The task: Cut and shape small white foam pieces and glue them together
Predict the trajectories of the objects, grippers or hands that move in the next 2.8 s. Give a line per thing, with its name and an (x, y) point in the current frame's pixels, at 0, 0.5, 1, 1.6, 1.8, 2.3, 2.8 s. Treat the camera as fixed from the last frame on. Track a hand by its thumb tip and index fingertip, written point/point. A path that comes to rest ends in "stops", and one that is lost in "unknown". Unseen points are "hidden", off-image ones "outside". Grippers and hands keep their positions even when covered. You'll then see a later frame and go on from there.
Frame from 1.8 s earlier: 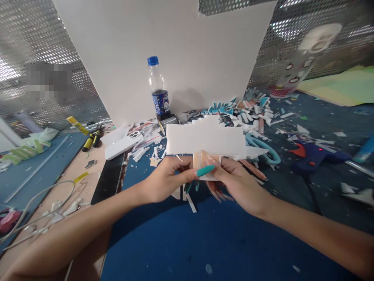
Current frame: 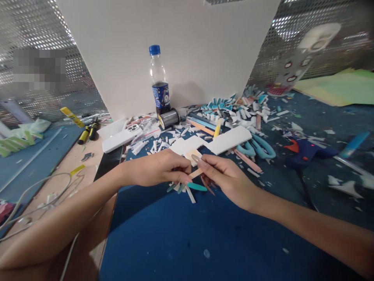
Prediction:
left hand: (195, 180)/(181, 184) (171, 169)/(173, 154) (176, 197)/(178, 162) (173, 190)/(178, 166) stops
right hand: (196, 161)/(207, 180) (196, 165)/(203, 176) (196, 186)/(202, 186) (189, 194)/(199, 201) (189, 195)/(198, 203) (195, 195)/(200, 206) (192, 192)/(201, 207)

